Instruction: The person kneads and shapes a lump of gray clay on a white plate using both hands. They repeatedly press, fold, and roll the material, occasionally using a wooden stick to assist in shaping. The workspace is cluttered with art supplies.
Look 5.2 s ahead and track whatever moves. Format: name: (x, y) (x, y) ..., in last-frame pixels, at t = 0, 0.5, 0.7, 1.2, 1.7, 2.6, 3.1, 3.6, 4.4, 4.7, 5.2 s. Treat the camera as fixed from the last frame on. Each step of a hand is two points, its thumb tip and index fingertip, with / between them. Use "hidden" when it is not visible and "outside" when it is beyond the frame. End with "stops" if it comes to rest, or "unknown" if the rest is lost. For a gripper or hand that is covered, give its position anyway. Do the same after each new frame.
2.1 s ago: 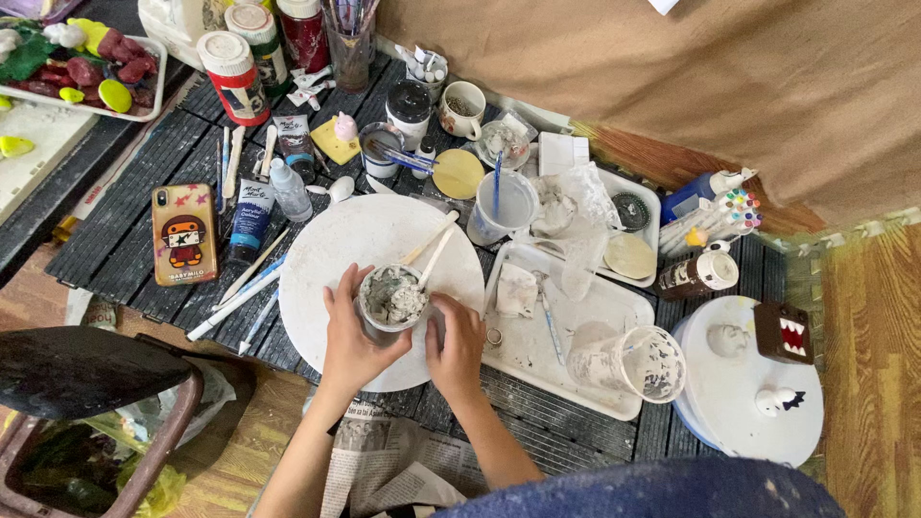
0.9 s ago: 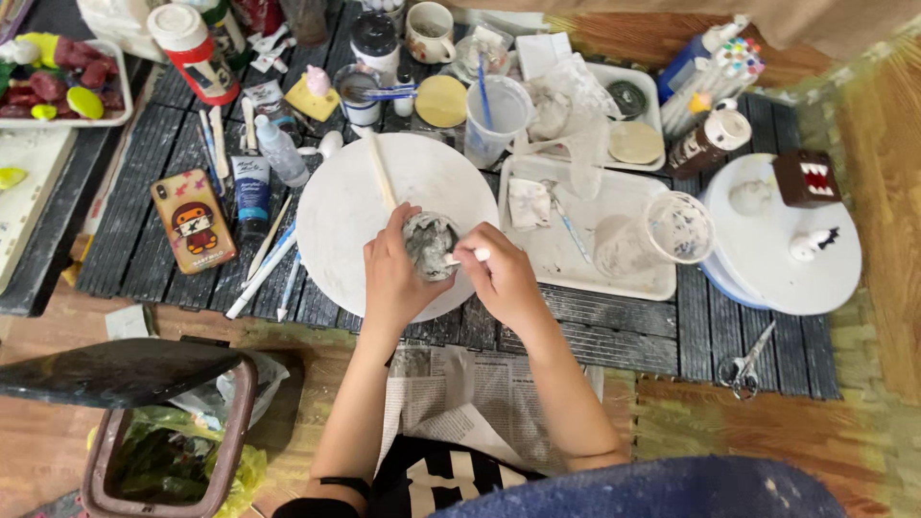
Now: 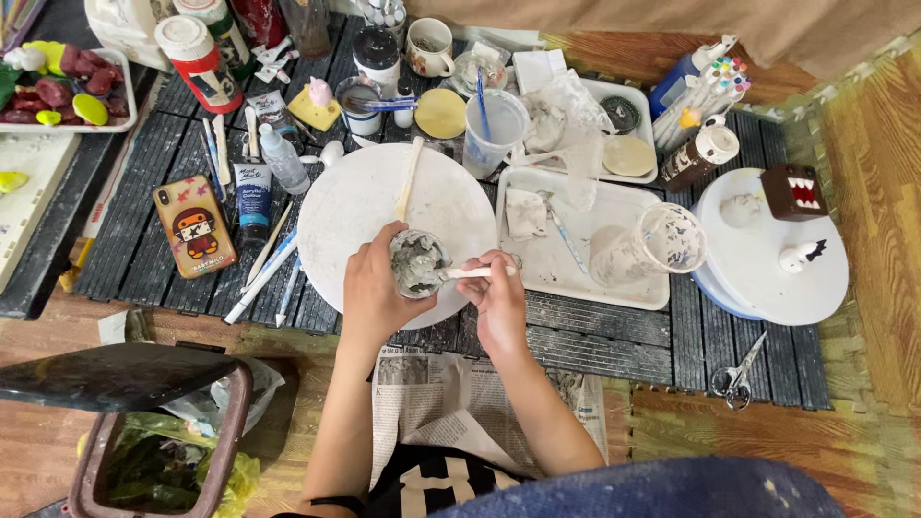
small plastic tub of clay: (417, 265) (411, 262) (416, 261) (368, 257) (341, 227) (342, 209) stops
clay-smeared wooden stick: (469, 272) (471, 265) (471, 261) (486, 250) (457, 237) (449, 260) (464, 252) (455, 275) (459, 290) (471, 281) (481, 263)
lump of light gray clay: (422, 268) (425, 256) (430, 250) (449, 237) (437, 219) (429, 239) (436, 241) (419, 262) (419, 274) (423, 272) (433, 266)
left hand: (432, 292)/(400, 225) (437, 286)/(384, 221) (441, 286)/(388, 219) (410, 269)/(335, 215) (383, 240)/(301, 196) (446, 297)/(412, 255) (458, 294)/(427, 249) (429, 284)/(393, 238) (408, 279)/(401, 251) (411, 277)/(407, 258) (422, 278)/(419, 270)
right hand: (502, 261)/(486, 260) (501, 254)/(491, 251) (509, 252)/(499, 250) (526, 250)/(517, 251) (492, 249)/(468, 250) (464, 277)/(461, 254) (465, 262)/(472, 252) (457, 287)/(460, 274) (477, 290)/(454, 303) (486, 283)/(472, 290) (499, 272)/(490, 272)

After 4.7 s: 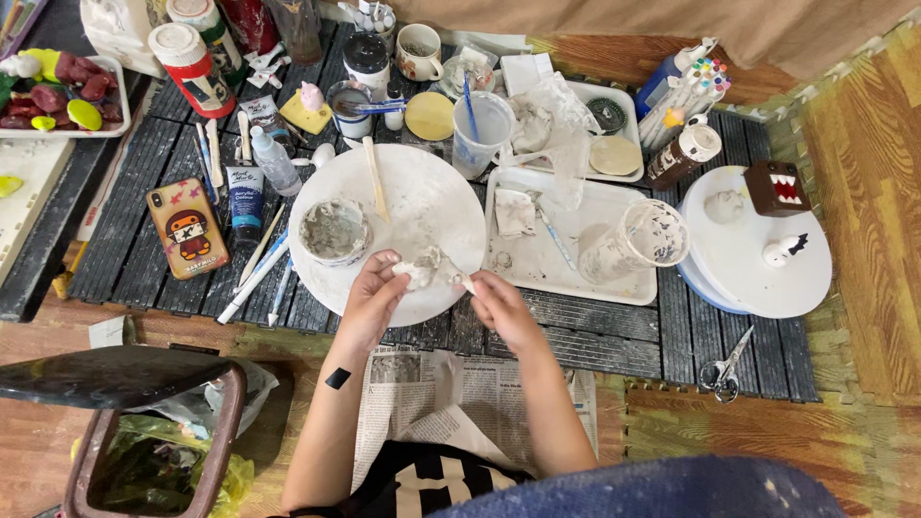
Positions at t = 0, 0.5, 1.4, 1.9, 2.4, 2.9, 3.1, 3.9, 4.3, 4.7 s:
clay-smeared wooden stick: (463, 281) (473, 263) (450, 242) (460, 255) stops
lump of light gray clay: (416, 272) (426, 266) (410, 250) stops
chunk of gray clay: hidden hidden (536, 123) (536, 123) (549, 125) (544, 131) (546, 130) (538, 126) (547, 137) (567, 153)
clear plastic clay wrapper: (555, 131) (555, 131) (555, 131) (571, 114) (577, 115) (573, 116) (575, 117) (574, 122) stops
left hand: (404, 276)/(399, 258) (415, 277)/(412, 269) (406, 277)/(384, 247) (431, 254)/(420, 225) (446, 237)/(438, 208) (442, 238)/(434, 209) (440, 237)/(432, 210) (439, 235)/(428, 208) (438, 239)/(427, 211) (435, 241)/(424, 215)
right hand: (478, 282)/(464, 289) (490, 271)/(482, 271) (453, 242)/(453, 237) (527, 135)/(566, 92) (536, 132)/(558, 113) (527, 141)/(552, 126) (528, 139)/(550, 128) (530, 142)/(555, 124) (531, 149)/(561, 130) (544, 149)/(568, 148)

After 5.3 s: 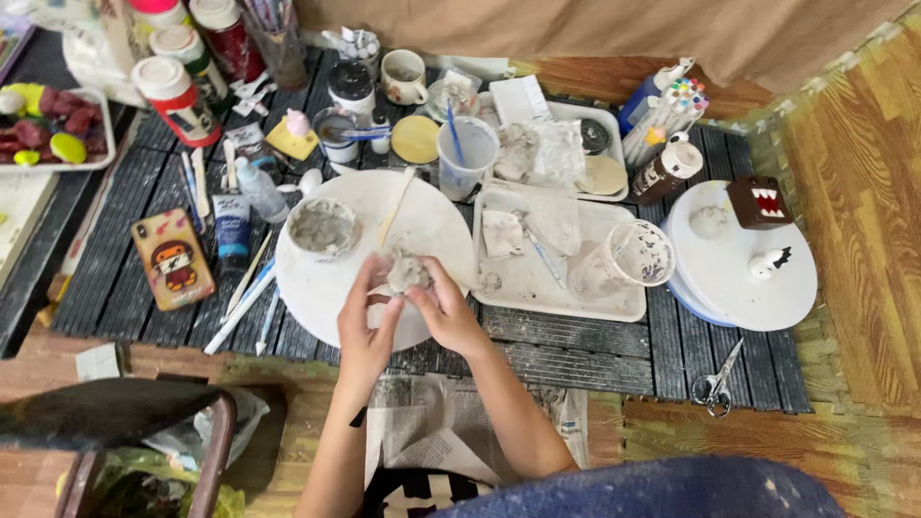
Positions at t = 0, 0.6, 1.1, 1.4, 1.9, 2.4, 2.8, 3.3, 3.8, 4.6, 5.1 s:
clay-smeared wooden stick: (452, 279) (452, 279) (452, 279) (452, 279) (438, 273) (419, 302) (409, 308) (425, 314) (430, 319) stops
lump of light gray clay: (397, 275) (397, 275) (397, 275) (397, 275) (397, 275) (390, 291) (384, 294) (395, 299) stops
chunk of gray clay: (407, 272) (389, 287) (382, 306) (370, 310) (358, 303) (382, 312) hidden hidden hidden hidden hidden
left hand: (398, 299)/(372, 259) (385, 302)/(381, 283) (384, 341)/(360, 303) (398, 337)/(340, 296) (358, 317)/(340, 296) (396, 330)/(339, 276) (393, 324)/(379, 281) (397, 334)/(381, 280) (404, 333)/(374, 274) (410, 347)/(386, 286) (416, 324)/(382, 283)
right hand: (409, 288)/(407, 264) (392, 299)/(394, 279) (390, 314)/(391, 291) (395, 317)/(380, 295) (437, 285)/(445, 280) (421, 319)/(425, 311) (416, 328)/(409, 317) (431, 328)/(436, 330) (448, 339)/(443, 324) (459, 326)/(449, 332) (452, 334)/(444, 339)

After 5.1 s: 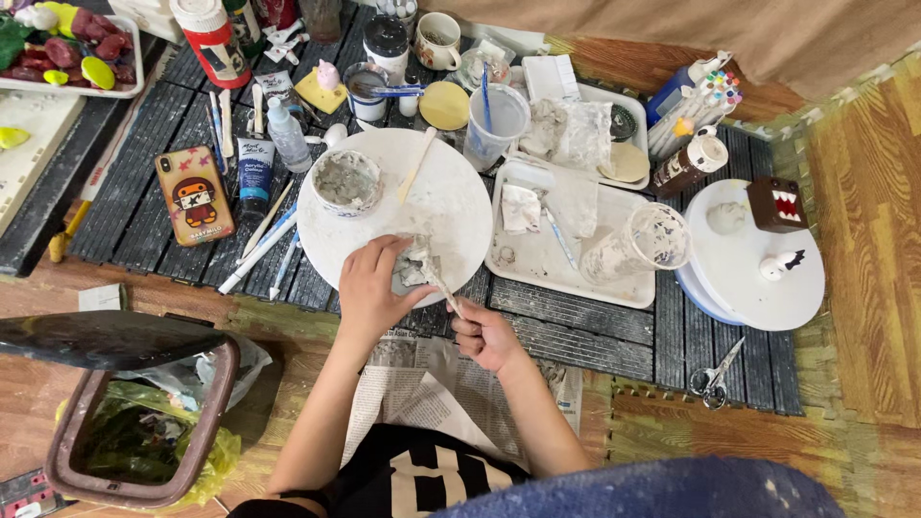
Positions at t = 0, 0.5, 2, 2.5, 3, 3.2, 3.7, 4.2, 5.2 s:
clay-smeared wooden stick: (445, 289) (451, 294) (439, 286) (444, 288) (439, 292) (438, 296) (482, 263) (445, 221) (455, 222)
left hand: (436, 287)/(407, 241) (431, 281)/(406, 240) (441, 289)/(449, 286) (435, 274)/(443, 269) (431, 269)/(435, 266) (430, 264)/(423, 279) (406, 286)/(398, 246) (408, 290)/(404, 237) (402, 296)/(401, 239)
right hand: (464, 306)/(456, 309) (471, 316)/(465, 319) (454, 310)/(449, 305) (452, 310)/(449, 305) (449, 321)/(446, 316) (451, 324)/(446, 319) (493, 293)/(496, 284) (449, 257)/(449, 234) (408, 294)/(401, 246)

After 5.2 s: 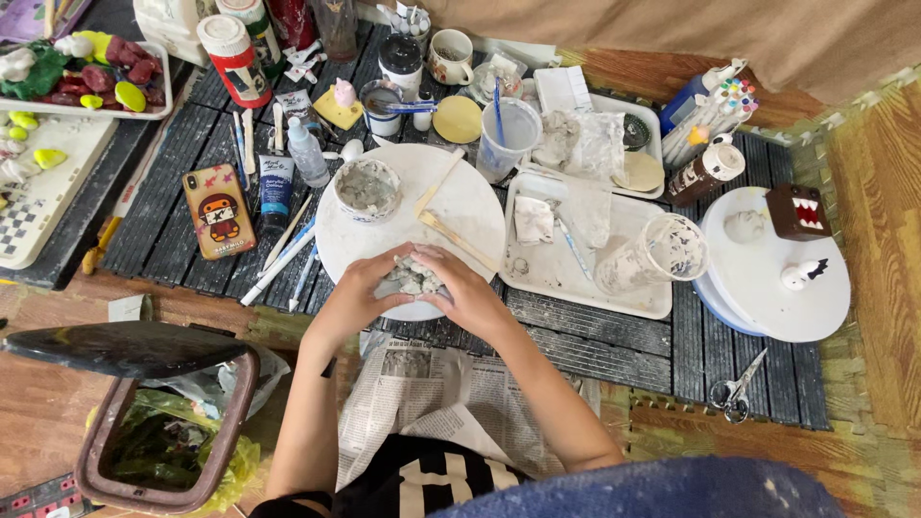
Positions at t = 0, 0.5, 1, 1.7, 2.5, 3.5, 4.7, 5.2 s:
lump of light gray clay: (413, 276) (419, 265) (428, 269) (437, 254) (427, 249) (429, 266) (420, 272) (421, 264)
left hand: (414, 301)/(413, 246) (424, 274)/(411, 255) (423, 268)/(414, 256) (448, 276)/(423, 237) (427, 259)/(414, 238) (431, 316)/(410, 249) (421, 291)/(414, 252) (412, 275)/(410, 257)
right hand: (420, 300)/(413, 253) (442, 276)/(431, 250) (443, 289)/(437, 246) (458, 266)/(453, 234) (453, 265)/(446, 240) (446, 304)/(452, 252) (426, 300)/(434, 256) (425, 280)/(427, 254)

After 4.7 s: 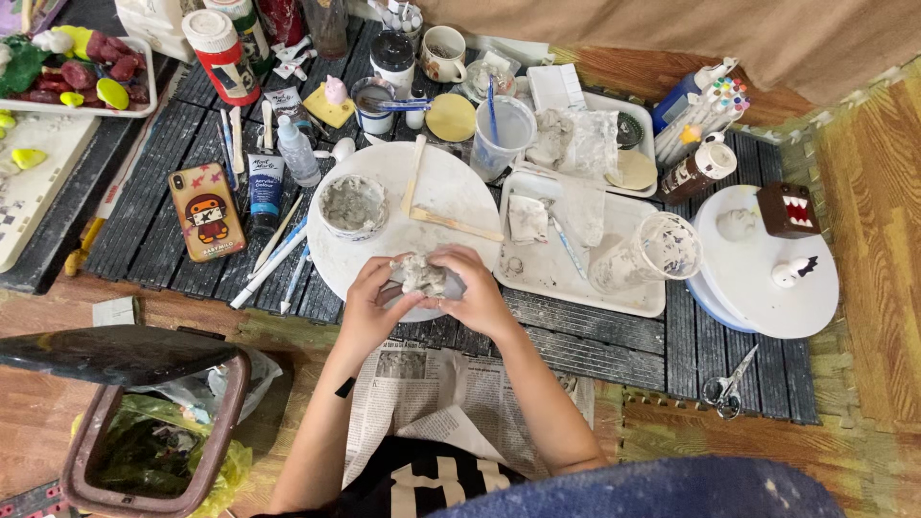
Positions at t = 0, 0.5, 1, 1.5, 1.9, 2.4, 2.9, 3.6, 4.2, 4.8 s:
left hand: (419, 294)/(413, 255) (410, 278)/(408, 260) (408, 288)/(401, 247) (416, 291)/(410, 274) (434, 303)/(403, 237) (412, 301)/(404, 267) (412, 296)/(415, 265) (396, 281)/(387, 265) (409, 292)/(394, 250) (412, 283)/(403, 254)
right hand: (424, 303)/(433, 260) (423, 283)/(425, 257) (426, 295)/(431, 249) (445, 288)/(446, 259) (429, 295)/(446, 264) (419, 287)/(425, 260) (425, 282)/(432, 249) (453, 280)/(435, 253) (447, 284)/(436, 255) (428, 289)/(438, 259)

